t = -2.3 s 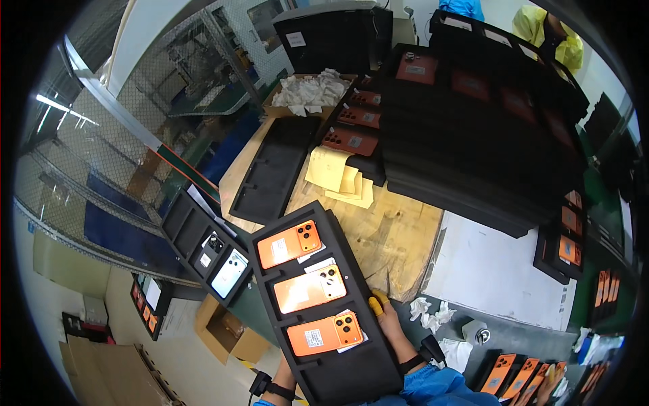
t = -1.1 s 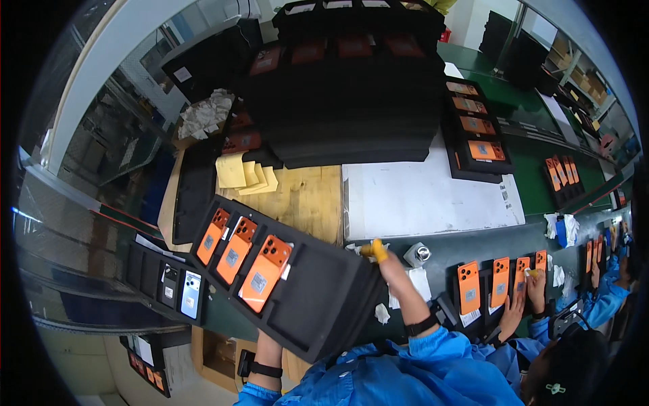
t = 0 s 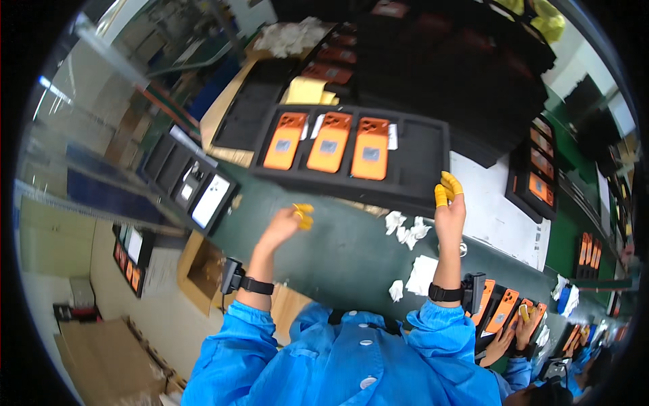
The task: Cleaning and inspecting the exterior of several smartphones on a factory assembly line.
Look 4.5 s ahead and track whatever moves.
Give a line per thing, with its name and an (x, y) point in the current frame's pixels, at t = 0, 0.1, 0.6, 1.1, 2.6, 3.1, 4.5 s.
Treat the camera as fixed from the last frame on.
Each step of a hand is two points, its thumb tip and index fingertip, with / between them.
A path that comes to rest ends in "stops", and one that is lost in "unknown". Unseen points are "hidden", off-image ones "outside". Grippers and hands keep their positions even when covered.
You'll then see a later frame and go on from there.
black foam tray: (353, 150) (348, 150) (363, 147) (370, 146) (327, 253) (336, 269) (303, 251)
stack of black foam trays with phones: (350, 185) (345, 184) (361, 180) (362, 159) stops
orange smartphone: (285, 141) (282, 141) (296, 136) (293, 127) (263, 217) hidden (254, 229)
orange smartphone: (330, 142) (329, 141) (344, 139) (327, 140) (295, 241) (301, 236) (296, 236)
orange smartphone: (371, 148) (371, 146) (386, 147) (367, 146) (326, 266) (328, 270) (327, 252)
left hand: (298, 218)/(309, 212) (259, 237)/(269, 223) (239, 188)/(238, 173) unknown
right hand: (437, 189)/(445, 175) (437, 195)/(447, 181) (442, 193)/(455, 186) (436, 178)/(446, 177) (380, 294)/(395, 294) (383, 296)/(395, 293) (315, 260)/(331, 245)

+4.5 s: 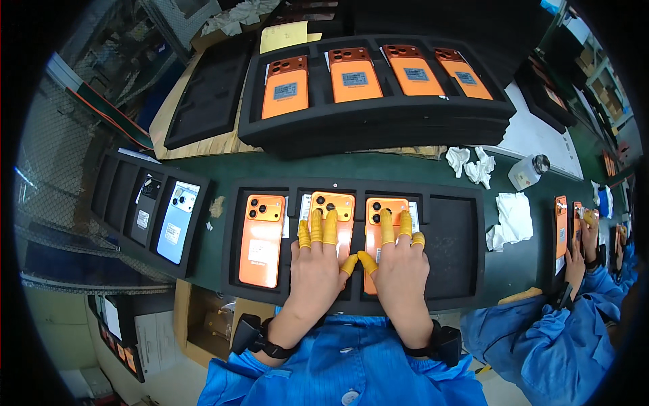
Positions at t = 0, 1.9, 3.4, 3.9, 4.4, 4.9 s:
orange smartphone: (332, 228) (352, 213) (365, 268) (358, 271) (352, 280) (353, 297)
orange smartphone: (385, 235) (363, 213) (381, 270) (371, 272) (364, 280) (365, 298)
left hand: (346, 255)/(326, 218) (364, 236)/(334, 172) (354, 292)/(365, 220) (354, 270)/(378, 271) (350, 290)/(371, 292) (353, 319)/(372, 307)
right hand: (372, 256)/(388, 223) (356, 271)/(379, 205) (349, 278)/(358, 210) (377, 244)/(371, 240) (371, 258)/(357, 253) (365, 267)/(361, 259)

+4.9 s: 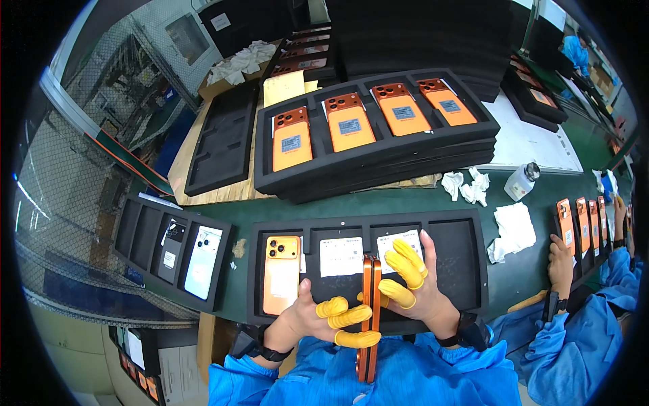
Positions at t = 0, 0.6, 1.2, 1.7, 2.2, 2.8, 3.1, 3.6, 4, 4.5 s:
orange smartphone: (364, 318) (329, 245) (337, 250) (337, 254) (313, 251) (321, 250) (340, 245) (345, 241) (348, 243) (325, 245)
orange smartphone: (374, 318) (332, 233) (336, 238) (339, 241) (313, 238) (321, 238) (338, 232) (347, 228) (347, 229) (324, 233)
crumpled white wipe: (452, 184) (452, 184) (452, 184) (452, 184) (452, 184) (451, 182) (465, 171) (378, 239) (410, 218) (548, 179)
left hand: (365, 338)/(380, 325) (294, 233)/(337, 219) (293, 239)/(344, 229) (296, 243)/(339, 233) (271, 240)/(311, 217) (278, 237)/(314, 216) (295, 231)/(334, 215) (312, 233)/(345, 209) (300, 234)/(339, 206) (283, 236)/(314, 209)
right hand: (374, 292)/(368, 285) (361, 280)/(392, 222) (351, 259)/(372, 216) (359, 269)/(375, 227) (462, 269)/(472, 250) (458, 189)/(460, 177) (471, 179)/(473, 171) (390, 253)/(396, 235) (427, 235)/(429, 216) (551, 176)/(549, 167)

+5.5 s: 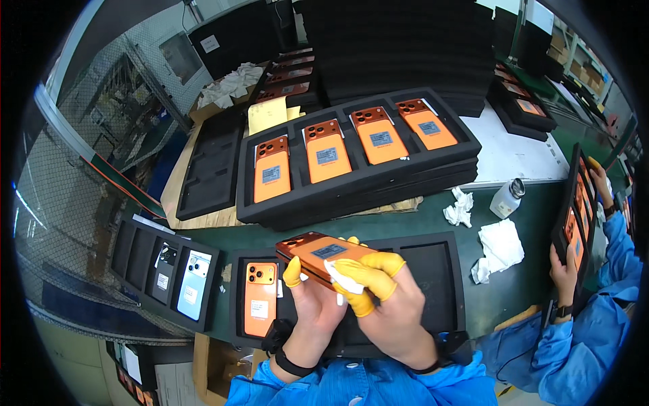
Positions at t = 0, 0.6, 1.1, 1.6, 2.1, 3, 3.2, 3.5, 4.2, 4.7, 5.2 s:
orange smartphone: (324, 266) (317, 276) (308, 278) (306, 273) (312, 274) (308, 275) (315, 278) (308, 285) (307, 293) (307, 313) (292, 277)
orange smartphone: (327, 253) (320, 263) (308, 266) (305, 260) (310, 263) (308, 263) (314, 266) (308, 274) (318, 285) (360, 292) (372, 262)
crumpled white wipe: (343, 278) (335, 295) (353, 274) (395, 264) (382, 273) (360, 277) (369, 276) (373, 281) (463, 201) stops
left hand: (290, 259)/(325, 236) (282, 270)/(319, 244) (276, 267)/(313, 245) (267, 266)/(300, 248) (271, 266)/(308, 248) (280, 270)/(316, 246) (285, 269)/(324, 247) (274, 275)/(313, 250) (323, 305)/(331, 273) (312, 328)/(320, 296) (296, 284)/(299, 264)
right hand: (358, 282)/(362, 267) (345, 293)/(340, 283) (352, 285)/(347, 270) (400, 267)/(400, 258) (382, 277)/(387, 265) (355, 284)/(354, 271) (363, 280)/(363, 272) (376, 288)/(369, 276) (427, 273)/(439, 239) (382, 308)/(369, 284) (380, 276)/(392, 252)

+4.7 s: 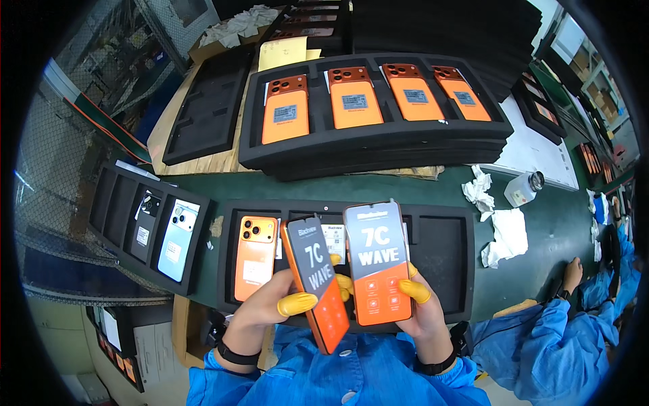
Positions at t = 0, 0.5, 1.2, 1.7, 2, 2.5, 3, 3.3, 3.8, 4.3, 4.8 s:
orange smartphone: (256, 258) (256, 258) (256, 258) (260, 252) (250, 256) (345, 245) (371, 241) (347, 216) (301, 220) (301, 215) (324, 208)
orange smartphone: (316, 284) (298, 237) (323, 226) (330, 225) stops
orange smartphone: (378, 262) (386, 229) stops
left hand: (321, 301)/(328, 263) (304, 247)/(303, 224) (309, 229)/(304, 221) (279, 274)/(248, 251) (259, 271)/(232, 241) (343, 271)/(325, 214) (376, 265)/(349, 209) (349, 226)/(334, 195) (286, 238)/(307, 204) (277, 225)/(310, 188) (265, 207)/(322, 188)
right hand: (398, 282)/(381, 253) (390, 245)/(404, 220) (397, 251)/(416, 223) (465, 273)/(484, 255) (456, 272)/(475, 253) (351, 311)/(372, 244) (363, 298)/(377, 242) (395, 288)/(381, 235) (408, 184)/(426, 160) (415, 161)/(426, 159) (431, 174)/(438, 158)

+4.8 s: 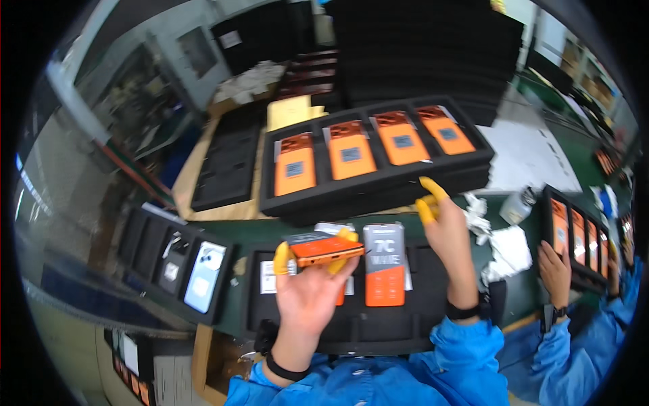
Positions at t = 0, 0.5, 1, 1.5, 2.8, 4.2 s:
orange smartphone: (322, 248) (301, 250) (308, 254) (281, 262) (285, 262) (302, 252)
crumpled white wipe: (476, 206) (476, 206) (476, 206) (476, 206) (522, 195) (354, 265)
left hand: (273, 249)/(318, 231) (262, 257)/(305, 238) (271, 258)/(313, 242) (248, 268)/(273, 237) (252, 265)/(277, 243) (275, 260)/(307, 235)
right hand: (415, 208)/(421, 193) (334, 266)/(330, 238) (340, 269)/(339, 242) (476, 233)/(483, 217) (525, 197)/(522, 191) (356, 283)/(357, 262)

